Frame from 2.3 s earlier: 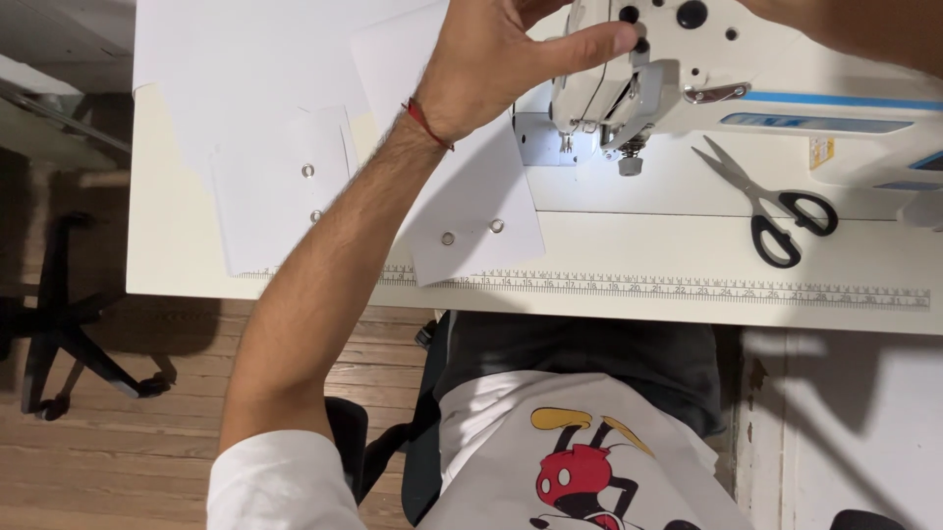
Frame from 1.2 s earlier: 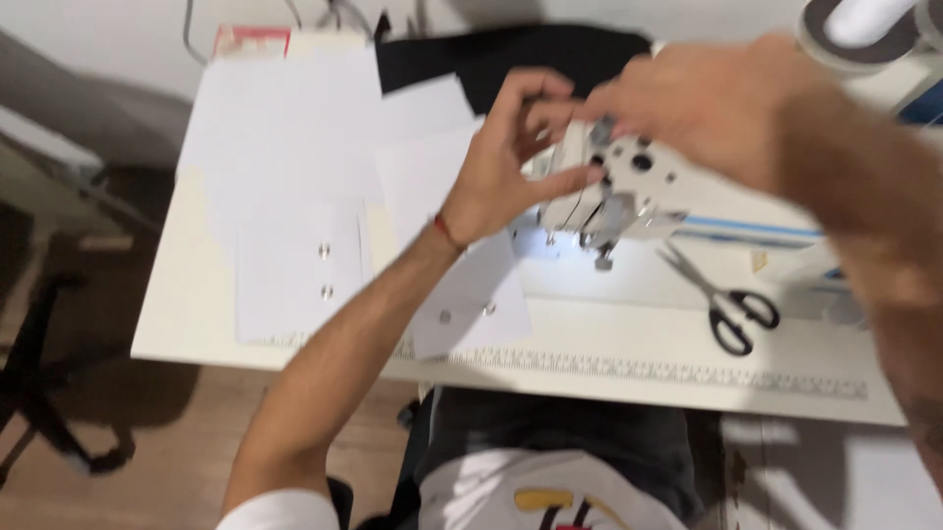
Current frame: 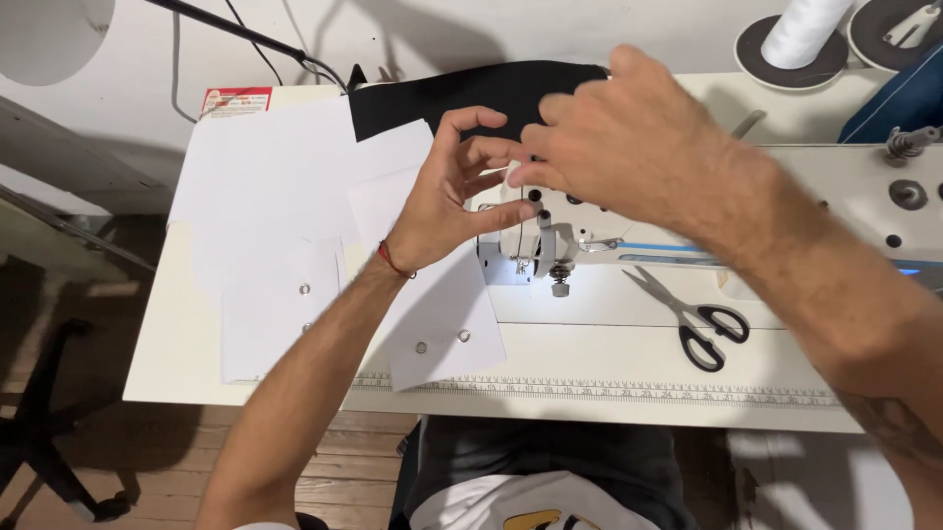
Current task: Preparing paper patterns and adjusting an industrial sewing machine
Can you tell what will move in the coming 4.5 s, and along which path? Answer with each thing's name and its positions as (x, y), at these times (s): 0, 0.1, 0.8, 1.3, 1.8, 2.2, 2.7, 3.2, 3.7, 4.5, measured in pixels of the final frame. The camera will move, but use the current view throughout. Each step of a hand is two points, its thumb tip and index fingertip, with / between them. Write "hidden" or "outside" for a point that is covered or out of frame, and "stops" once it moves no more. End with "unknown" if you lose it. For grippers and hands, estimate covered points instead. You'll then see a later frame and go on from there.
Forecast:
white pattern piece with two eyelets: (430, 287) (430, 287) (430, 287) (430, 287) (430, 287) (430, 287) (428, 241) (467, 208) (473, 201) (474, 200)
left hand: (531, 213)/(501, 129) (527, 213)/(498, 134) (532, 214)/(505, 140) (532, 217)/(506, 144) (550, 190)/(509, 134) (526, 194)/(489, 143) (482, 340)/(490, 276) (500, 286)/(517, 233) (511, 288)/(516, 235) (517, 285)/(512, 238)
right hand: (522, 178)/(556, 154) (561, 157)/(534, 151) (574, 160)/(557, 168) (544, 172)/(588, 164) (542, 154)/(542, 110) (623, 259)/(614, 201) (516, 394)/(504, 347) (515, 359)/(519, 309) (507, 355)/(527, 297) (507, 354)/(526, 295)

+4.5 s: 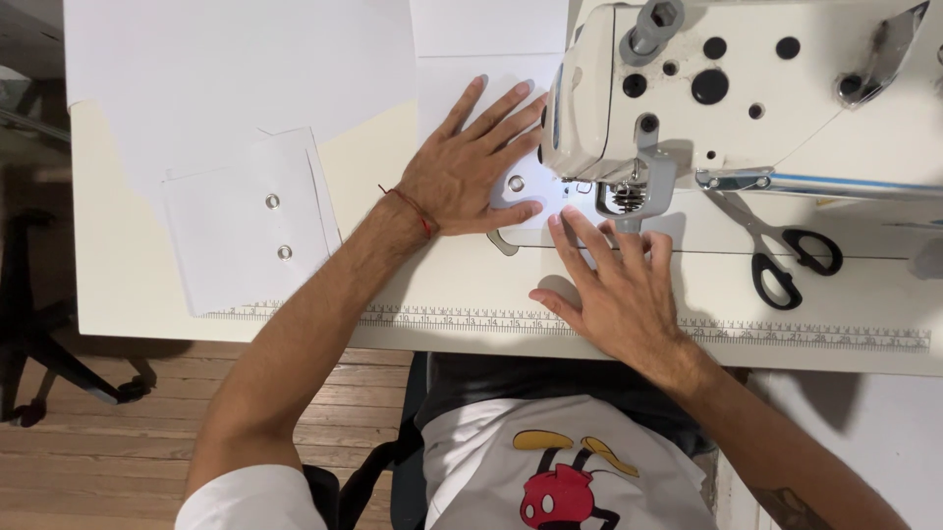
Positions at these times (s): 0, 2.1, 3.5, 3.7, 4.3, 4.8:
white pattern piece with two eyelets: (489, 81) (488, 74) (491, 69) (493, 70) (498, 70) (491, 60)
left hand: (545, 206)/(539, 137) (553, 206)/(534, 140) (553, 200)/(532, 137) (554, 197)/(533, 133) (555, 200)/(553, 141) (551, 189)/(520, 156)

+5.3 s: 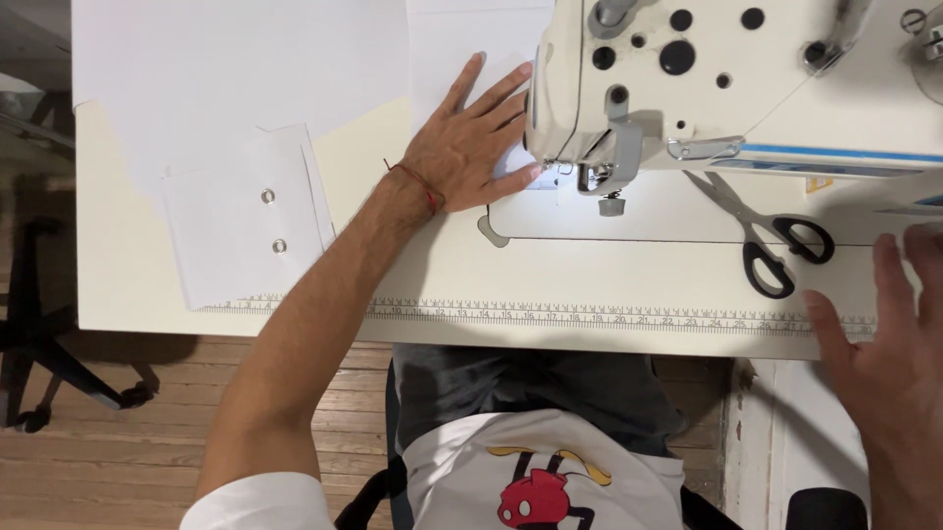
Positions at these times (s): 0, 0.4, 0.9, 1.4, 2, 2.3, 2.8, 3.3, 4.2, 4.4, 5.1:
white pattern piece with two eyelets: (479, 44) (472, 41) (469, 38) (475, 33) (473, 11) outside (412, 85) (323, 160) (303, 202) (310, 208) (318, 201)
black-handled scissors: (754, 224) (754, 224) (754, 224) (754, 224) (754, 224) (758, 218) (745, 236) (726, 228) (427, 202) (422, 255) (387, 246)
left hand: (538, 166)/(521, 130) (534, 159)/(512, 133) (531, 153)/(529, 107) (530, 156)/(512, 125) (534, 131)/(530, 99) (523, 140)/(492, 102) (495, 129)/(499, 105) (398, 156)/(361, 154) (324, 187)/(328, 164) (347, 195)/(350, 168) (367, 157)/(361, 150)
right hand: (816, 293)/(890, 240) (814, 288)/(894, 239) (825, 284)/(897, 235) (820, 288)/(902, 234) (771, 280)/(765, 244) (771, 267)/(781, 227) (763, 282)/(795, 222) (765, 257)/(772, 195) (440, 211)/(424, 230) (438, 256)/(411, 311) (415, 247)/(377, 275)

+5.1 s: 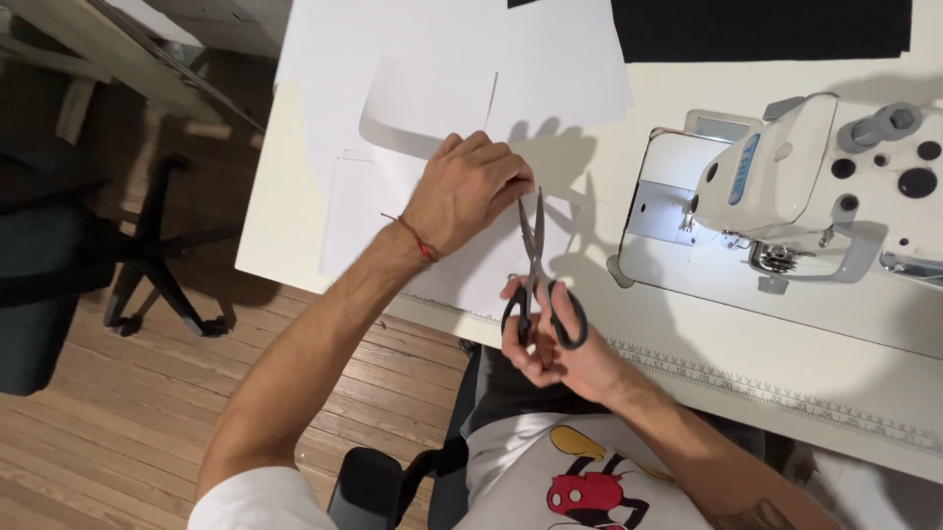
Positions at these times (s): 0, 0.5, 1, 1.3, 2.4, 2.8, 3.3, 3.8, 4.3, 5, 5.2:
white pattern piece with two eyelets: (464, 213) (451, 206) (451, 206) (451, 206) (469, 233) (466, 244) (476, 243) (490, 233) (490, 233) (490, 233) (501, 229)
black-handled scissors: (536, 274) (540, 240) (538, 254) (513, 255) (535, 319) (556, 244) (528, 216) (575, 284) (764, 330) (835, 324) (835, 324)
left hand: (526, 187)/(522, 180) (480, 220)/(480, 214) (132, 480)/(148, 451) (167, 403)/(168, 414) (497, 164)/(493, 155) (501, 170)/(491, 148) (529, 168)/(519, 142) (336, 215)/(317, 204) outside (485, 231)/(482, 174) (504, 223)/(505, 186)
right hand: (561, 281)/(507, 294) (559, 241)/(512, 252) (544, 264)/(510, 275) (523, 284)/(505, 280) (529, 363)/(524, 326) (558, 293)/(575, 248) (526, 253)/(548, 208) (585, 331)/(587, 281) (764, 378)/(780, 329) (768, 379)/(774, 339) (677, 409)/(673, 373)

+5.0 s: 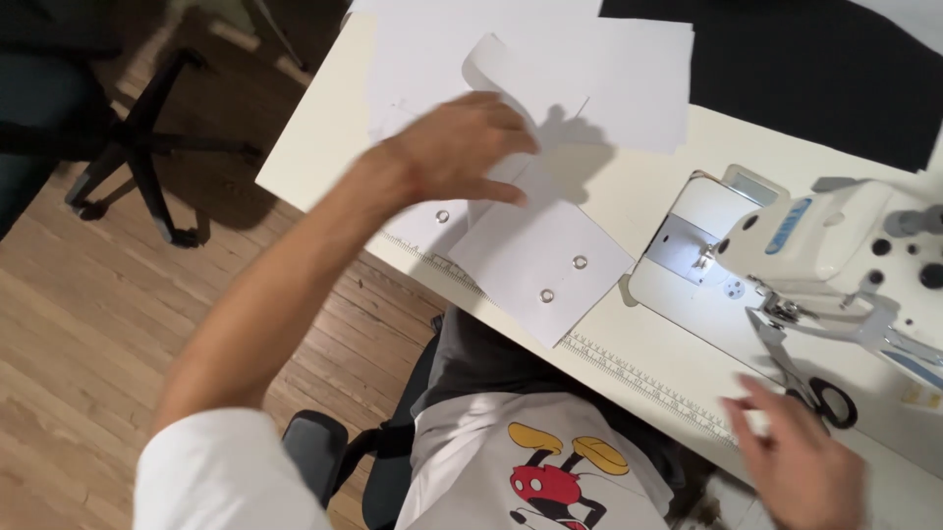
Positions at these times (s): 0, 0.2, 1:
white pattern piece with two eyelets: (530, 221) (531, 211) (572, 353)
left hand: (519, 207)/(530, 154) (532, 207)/(542, 173) (473, 340)/(460, 322)
right hand: (725, 412)/(739, 379) (639, 418)/(643, 386) (642, 365)/(654, 312)

